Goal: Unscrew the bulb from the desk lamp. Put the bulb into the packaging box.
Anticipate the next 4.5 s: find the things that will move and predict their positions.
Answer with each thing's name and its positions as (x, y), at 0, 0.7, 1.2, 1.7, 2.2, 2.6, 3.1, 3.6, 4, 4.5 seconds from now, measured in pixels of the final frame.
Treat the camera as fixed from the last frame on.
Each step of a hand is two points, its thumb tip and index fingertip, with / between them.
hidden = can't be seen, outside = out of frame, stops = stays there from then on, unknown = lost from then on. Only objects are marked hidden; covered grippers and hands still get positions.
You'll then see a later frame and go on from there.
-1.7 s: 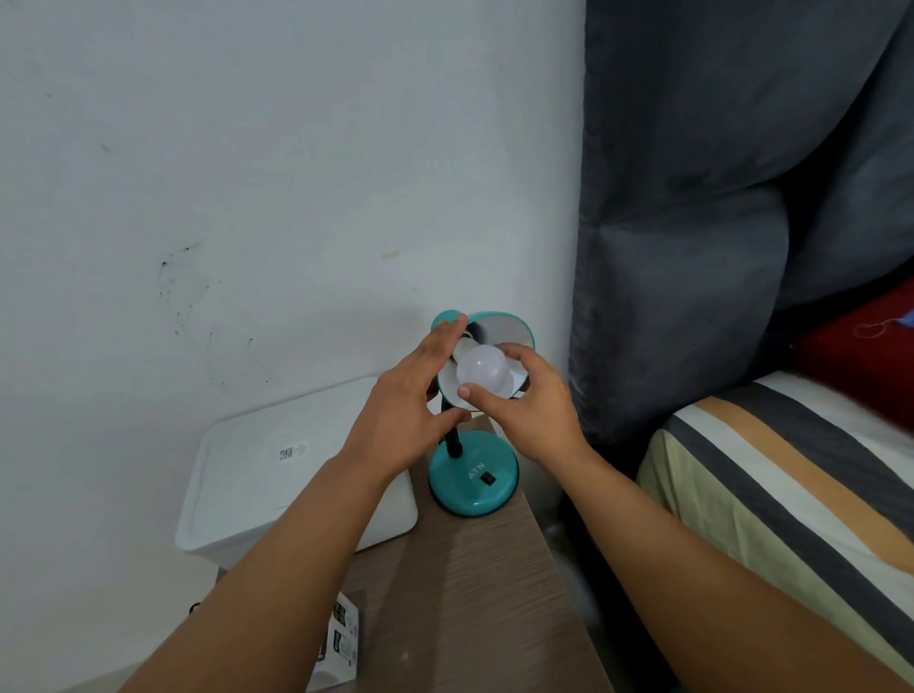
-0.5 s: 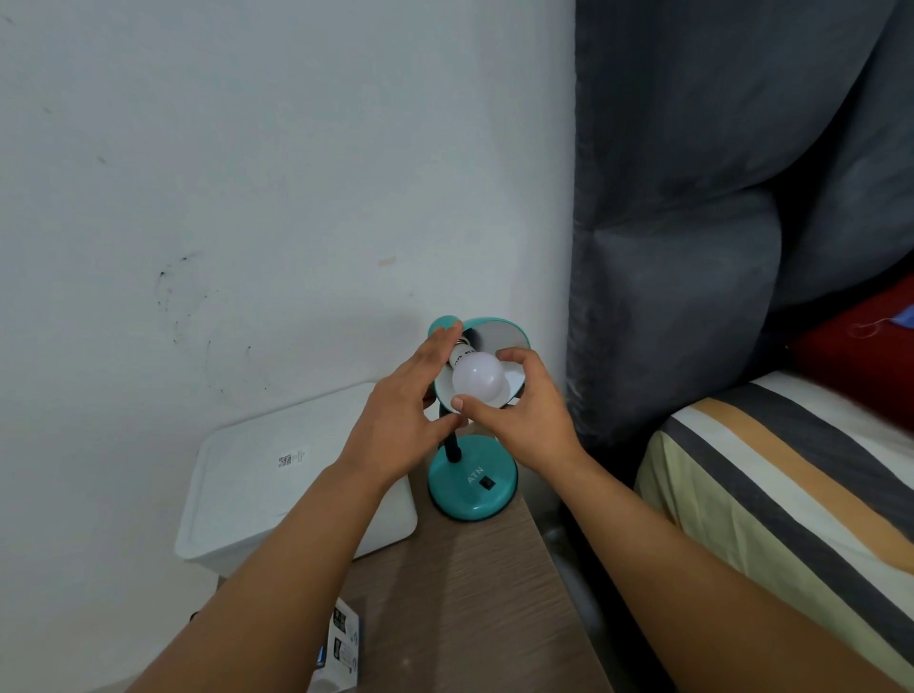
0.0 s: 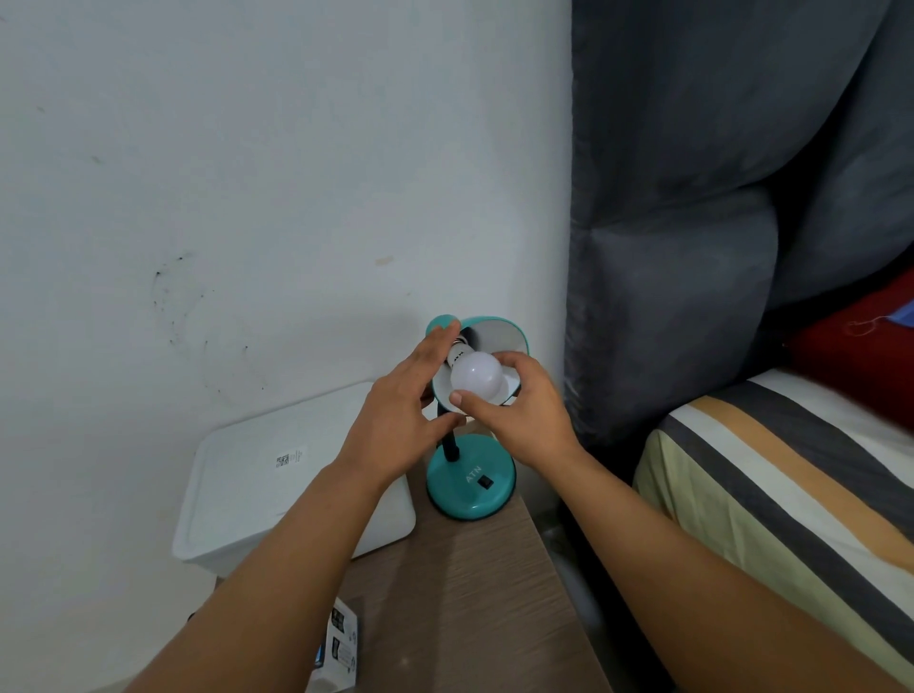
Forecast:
white light bulb: (474, 372) (475, 373) (478, 373) (480, 373) (479, 375) (481, 377) (489, 379) (522, 419) (503, 543) (488, 571)
left hand: (468, 410)/(455, 321) (466, 413)/(454, 321) (470, 412)/(455, 322) (466, 413)/(456, 323) (468, 413)/(457, 322) (465, 416)/(458, 321) (465, 415)/(456, 321) (458, 447)/(407, 350) (430, 590)/(381, 508) (459, 623)/(417, 555)
right hand: (454, 393)/(490, 349) (458, 393)/(486, 353) (456, 405)/(487, 352) (456, 395)/(488, 353) (459, 404)/(490, 358) (464, 399)/(494, 359) (471, 404)/(501, 352) (507, 446)/(535, 388) (490, 582)/(514, 513) (477, 603)/(495, 553)

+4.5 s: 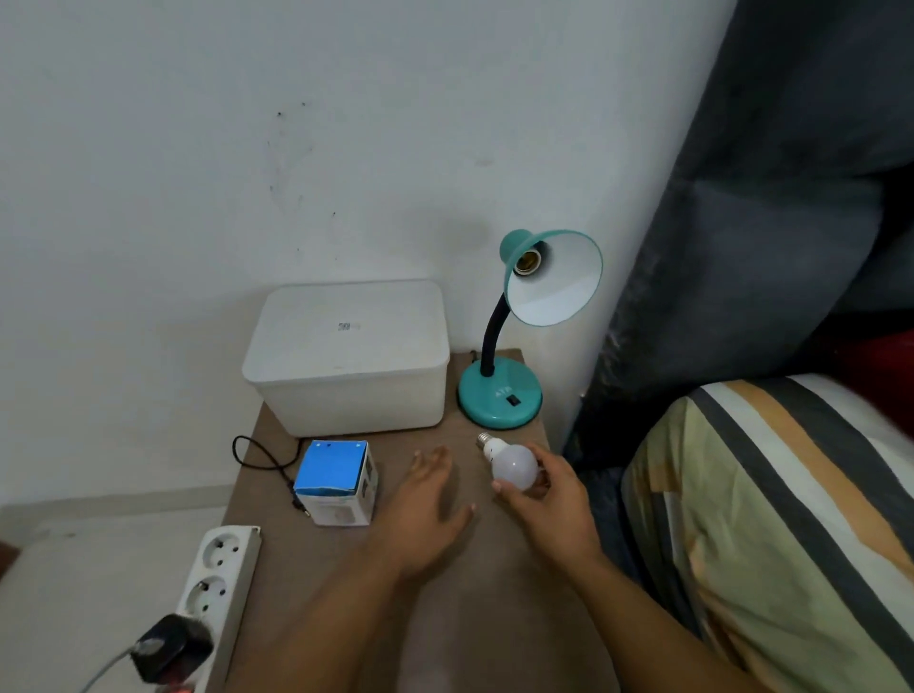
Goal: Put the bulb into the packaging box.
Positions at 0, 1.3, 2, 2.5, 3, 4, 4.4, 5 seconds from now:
white light bulb: (510, 462) (489, 457) stops
left hand: (474, 496)/(446, 436) (461, 526)/(442, 469) (361, 530)/(293, 482) (358, 492)/(306, 462) (353, 489)/(281, 435) (350, 486)/(296, 392) stops
right hand: (493, 485)/(519, 450) (486, 499)/(529, 442) (366, 484)/(367, 450) (337, 475)/(339, 447) (336, 427)/(335, 421) (338, 464)/(350, 429) (327, 465)/(350, 436) (323, 454)/(340, 440)

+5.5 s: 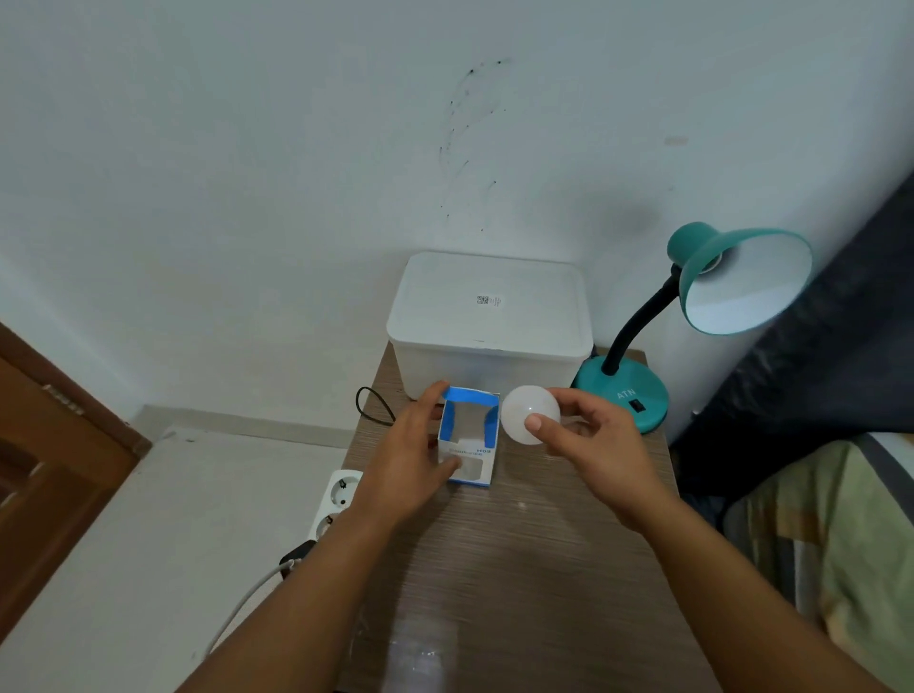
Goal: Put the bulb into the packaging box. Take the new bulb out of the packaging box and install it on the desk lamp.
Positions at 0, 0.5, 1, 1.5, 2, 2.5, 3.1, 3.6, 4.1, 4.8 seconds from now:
white light bulb: (530, 414) (562, 443) (567, 451) (659, 447) (838, 362) (766, 296) (755, 284) (755, 286) (762, 284) (771, 284)
blue and white bulb packaging box: (468, 436) (473, 432) (492, 438) stops
left hand: (459, 456)/(445, 379) (459, 467)/(453, 413) (463, 479)/(453, 413) (527, 441)/(514, 376) (692, 371)/(718, 252) (693, 326)/(759, 211) (697, 331)/(753, 225) stops
right hand: (532, 421)/(535, 393) (562, 452)/(570, 421) (572, 462)/(580, 419) (629, 486)/(665, 418) (775, 392)/(849, 339) (721, 325)/(772, 273) (714, 312)/(764, 259) (704, 323)/(761, 263) (715, 308)/(772, 270) (727, 302)/(778, 262)

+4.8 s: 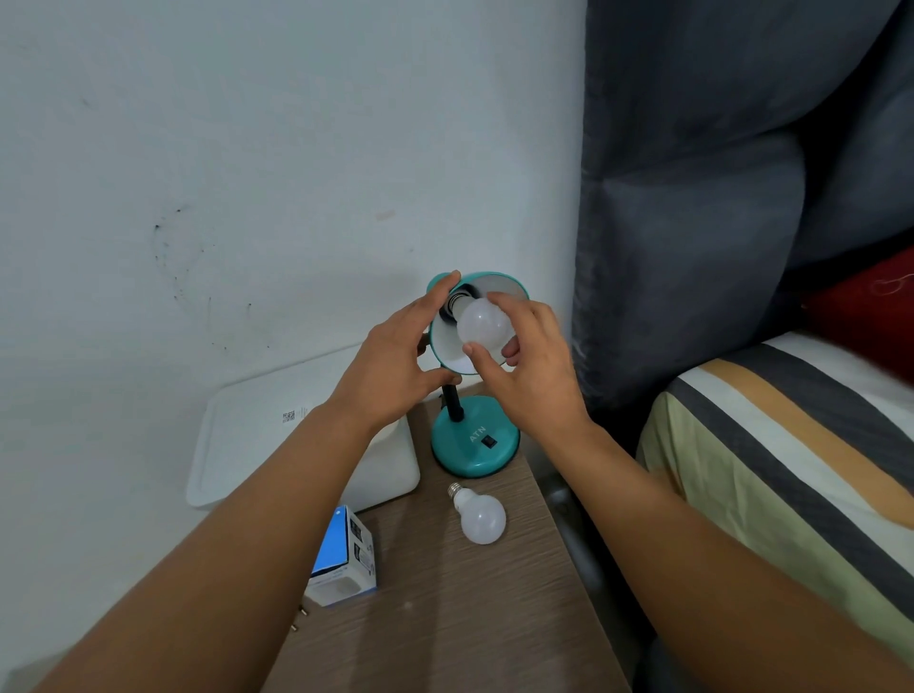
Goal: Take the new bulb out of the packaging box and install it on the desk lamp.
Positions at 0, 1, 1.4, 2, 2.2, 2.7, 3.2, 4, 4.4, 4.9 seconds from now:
right hand: (468, 345)/(494, 294) (459, 363)/(489, 308) (461, 361)/(500, 301) (465, 355)/(508, 306) (466, 350)/(502, 325) (461, 352)/(495, 311) (459, 355)/(506, 299) (461, 361)/(500, 304) (461, 357)/(499, 310) (462, 345)/(501, 314)

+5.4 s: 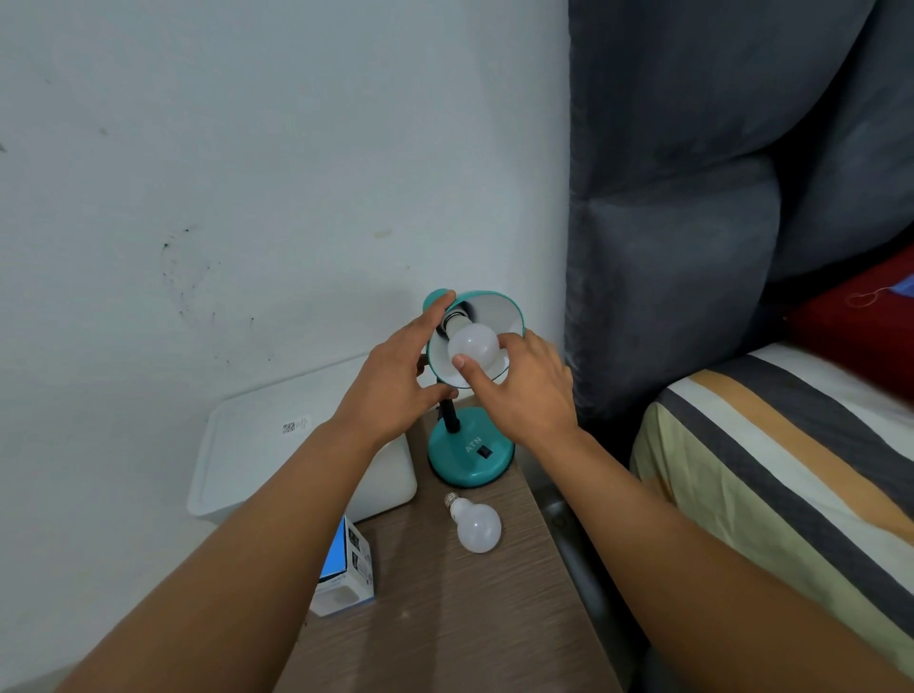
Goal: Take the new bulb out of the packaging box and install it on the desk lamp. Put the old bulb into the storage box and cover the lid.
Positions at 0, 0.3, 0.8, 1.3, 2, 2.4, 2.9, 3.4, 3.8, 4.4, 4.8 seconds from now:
white storage box lid: (294, 427) (294, 427) (294, 427) (294, 427) (288, 431) (286, 422) (270, 457) (323, 672) outside outside outside
left hand: (463, 384)/(449, 292) (456, 385)/(450, 289) (436, 428)/(398, 327) (310, 531)/(267, 458) (246, 511)/(181, 461) (247, 499)/(183, 449) (222, 558)/(141, 490) outside outside outside outside
right hand: (461, 353)/(493, 343) (463, 343)/(487, 359) (469, 392)/(506, 347) (385, 507)/(412, 447) (321, 481)/(379, 384) (317, 472)/(375, 371) (311, 521)/(375, 394) outside/(449, 566) outside/(508, 646) outside/(515, 660) outside/(518, 660)

